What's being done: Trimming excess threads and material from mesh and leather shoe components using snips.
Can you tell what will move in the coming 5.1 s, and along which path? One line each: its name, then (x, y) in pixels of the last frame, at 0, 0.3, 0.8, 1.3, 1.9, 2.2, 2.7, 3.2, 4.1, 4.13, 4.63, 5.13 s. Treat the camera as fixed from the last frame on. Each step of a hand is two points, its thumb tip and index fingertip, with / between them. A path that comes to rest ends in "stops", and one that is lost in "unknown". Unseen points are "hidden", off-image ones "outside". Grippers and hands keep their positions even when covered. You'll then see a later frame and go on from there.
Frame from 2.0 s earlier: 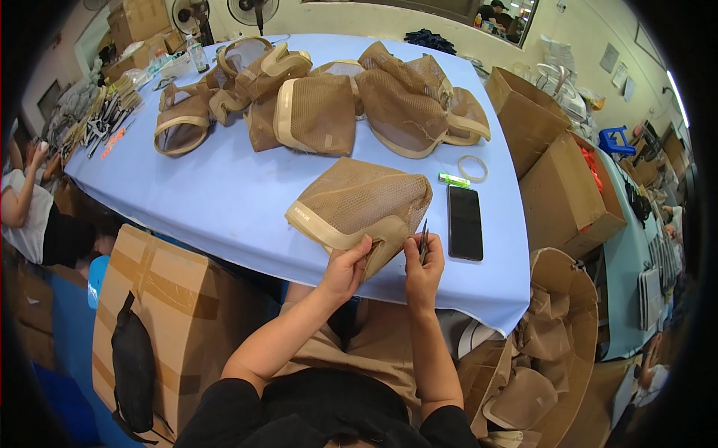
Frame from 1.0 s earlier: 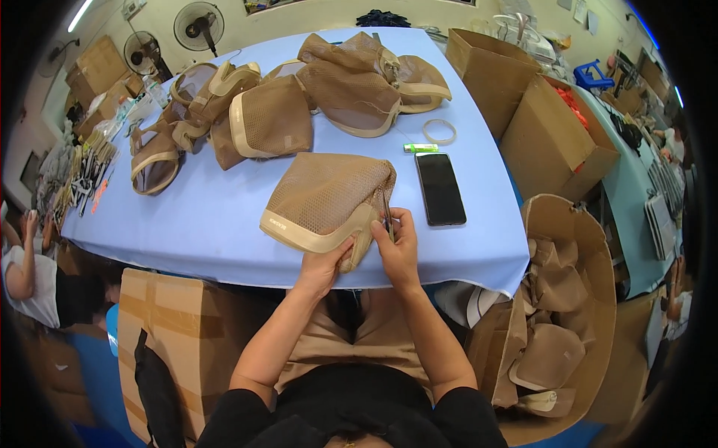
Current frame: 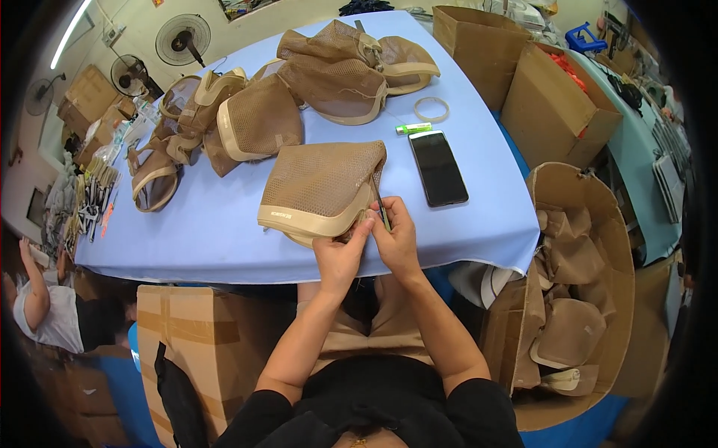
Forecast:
brown mesh pouch with beige trim: (323, 193) (321, 192) (321, 193) (324, 198) (326, 197) (326, 197) (326, 197) (326, 197) (339, 159) (343, 158) (344, 172) (363, 176)
thread snips: (381, 209) (376, 210) (375, 209) (405, 194) (410, 197) (408, 194) (413, 195) (367, 222) (395, 188) (397, 188) (419, 184) (408, 201)
left hand: (371, 223)/(362, 211) (350, 219)/(348, 209) (345, 227)/(341, 213) (320, 253)/(315, 243) (342, 250)/(366, 259) (335, 265)/(345, 275) (371, 289)/(373, 284) (343, 251)/(379, 257) (323, 233)/(330, 229) (319, 231)/(324, 228) (343, 250)/(333, 254) (347, 253)/(336, 252)
right hand: (371, 213)/(375, 207) (367, 215)/(372, 210) (368, 215)/(373, 207) (385, 204)/(380, 203) (389, 205)/(383, 204) (389, 202)/(383, 203) (392, 203)/(387, 203) (336, 221)/(349, 209) (381, 192)/(385, 185) (384, 193)/(388, 187) (394, 190)/(410, 164) (391, 202)/(400, 170)

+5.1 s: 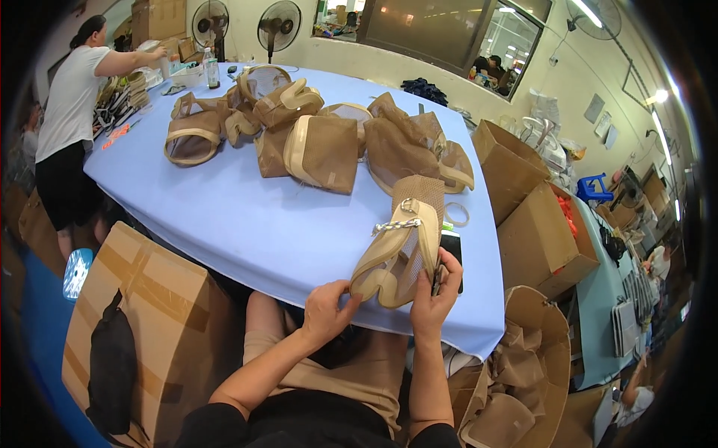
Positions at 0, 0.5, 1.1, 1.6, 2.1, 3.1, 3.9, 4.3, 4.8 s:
brown mesh pouch with beige trim: (402, 243) (391, 243) (370, 259) (353, 257) (369, 257) (379, 268) (361, 239) (370, 210) (372, 201)
thread snips: (436, 276) (440, 276) (423, 242) (412, 271) (385, 278) (446, 258) (421, 253) (415, 219) (401, 211)
left hand: (359, 297)/(349, 293) (358, 279)/(356, 264) (362, 297)/(359, 268) (312, 249)/(328, 241) (347, 261)/(359, 263) (333, 250)/(373, 244) (355, 256)/(373, 249) (336, 211)/(367, 206) (333, 194)/(367, 190)
right hand: (424, 271)/(439, 252) (423, 273)/(437, 250) (418, 250)/(422, 237) (391, 278)/(411, 264) (380, 276)/(373, 250) (442, 245)/(423, 234) (401, 259)/(405, 261) (414, 229)/(418, 223) (396, 217)/(407, 209)

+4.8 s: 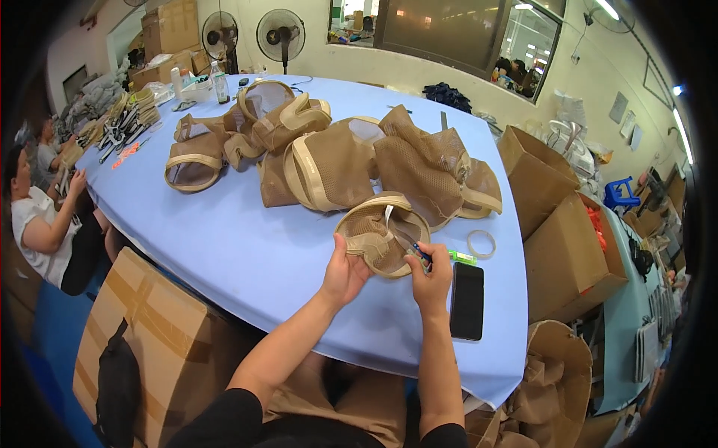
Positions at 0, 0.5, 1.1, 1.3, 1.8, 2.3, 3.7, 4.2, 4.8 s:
thread snips: (413, 249) (403, 253) (402, 254) (403, 253) (400, 255) (398, 253) (399, 255) (392, 261) (392, 265)
right hand: (408, 255)/(420, 246) (400, 260)/(411, 250) (400, 260)/(411, 252) (401, 261)/(413, 251) (400, 263)/(411, 252) (399, 261)/(408, 250) (399, 263)/(409, 253) (397, 267)/(405, 257) (398, 273)/(406, 262)

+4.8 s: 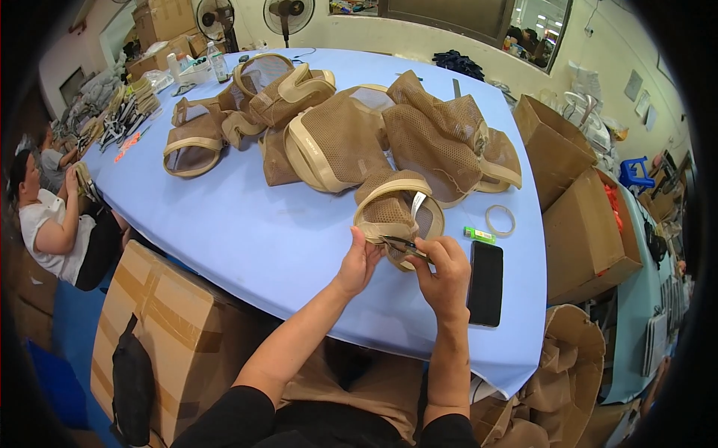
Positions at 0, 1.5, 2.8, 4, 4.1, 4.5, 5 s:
brown mesh pouch with beige trim: (398, 216) (397, 216) (398, 216) (400, 221) (400, 222) (412, 220) (414, 222)
thread snips: (407, 246) (407, 250) (430, 249) (424, 244) (433, 238) (430, 244) (423, 248)
left hand: (351, 225)/(390, 217) (351, 228)/(391, 217) (337, 230)/(402, 225) (367, 226)/(385, 215) (368, 228)/(386, 219) (383, 240)/(393, 236) (383, 241)/(381, 240)

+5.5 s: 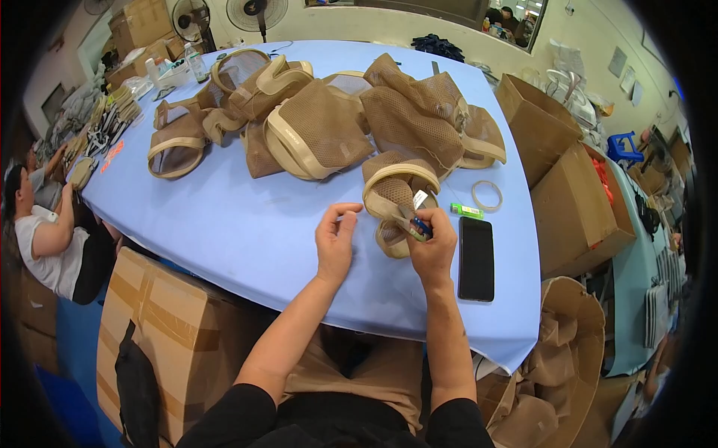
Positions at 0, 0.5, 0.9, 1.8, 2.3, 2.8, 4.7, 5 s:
thread snips: (415, 224) (414, 221) (393, 243) (425, 219) (432, 223) (423, 226) (412, 230) (417, 232)
left hand: (351, 210)/(354, 208) (357, 211)/(372, 211) (371, 220)/(381, 221) (381, 225)/(386, 216) (377, 226)/(377, 225) (370, 220)/(372, 218) (362, 214)/(370, 221) (364, 212)/(372, 218)
right hand: (408, 222)/(418, 216) (401, 228)/(419, 210) (393, 241)/(400, 233) (409, 217)/(420, 205) (422, 218)/(429, 215) (419, 219)/(423, 213) (415, 222)/(419, 214) (409, 237)/(427, 221)

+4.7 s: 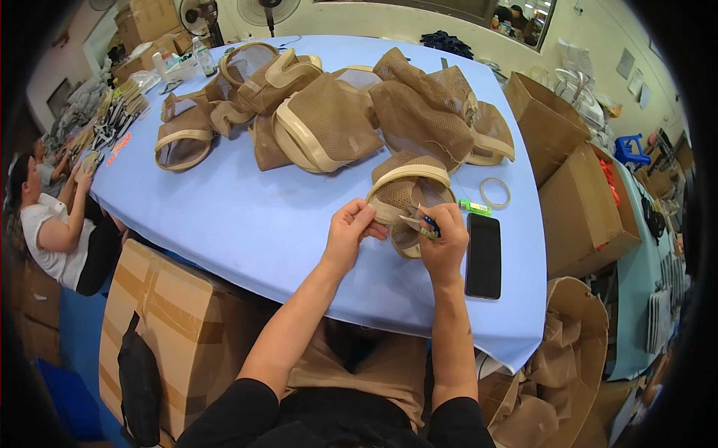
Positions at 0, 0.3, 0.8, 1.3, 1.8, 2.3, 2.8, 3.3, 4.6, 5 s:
thread snips: (421, 225) (426, 228) (432, 240) (424, 240) (422, 240) (416, 235) (425, 233) (415, 238) (425, 240) (415, 241)
right hand: (424, 218)/(429, 210) (417, 232)/(436, 217) (427, 249)/(441, 234) (423, 247)/(433, 235) (420, 247)/(430, 237) (422, 245)/(431, 234) (422, 245)/(433, 233) (417, 248)/(428, 237) (421, 247)/(432, 239) (414, 248)/(426, 241)

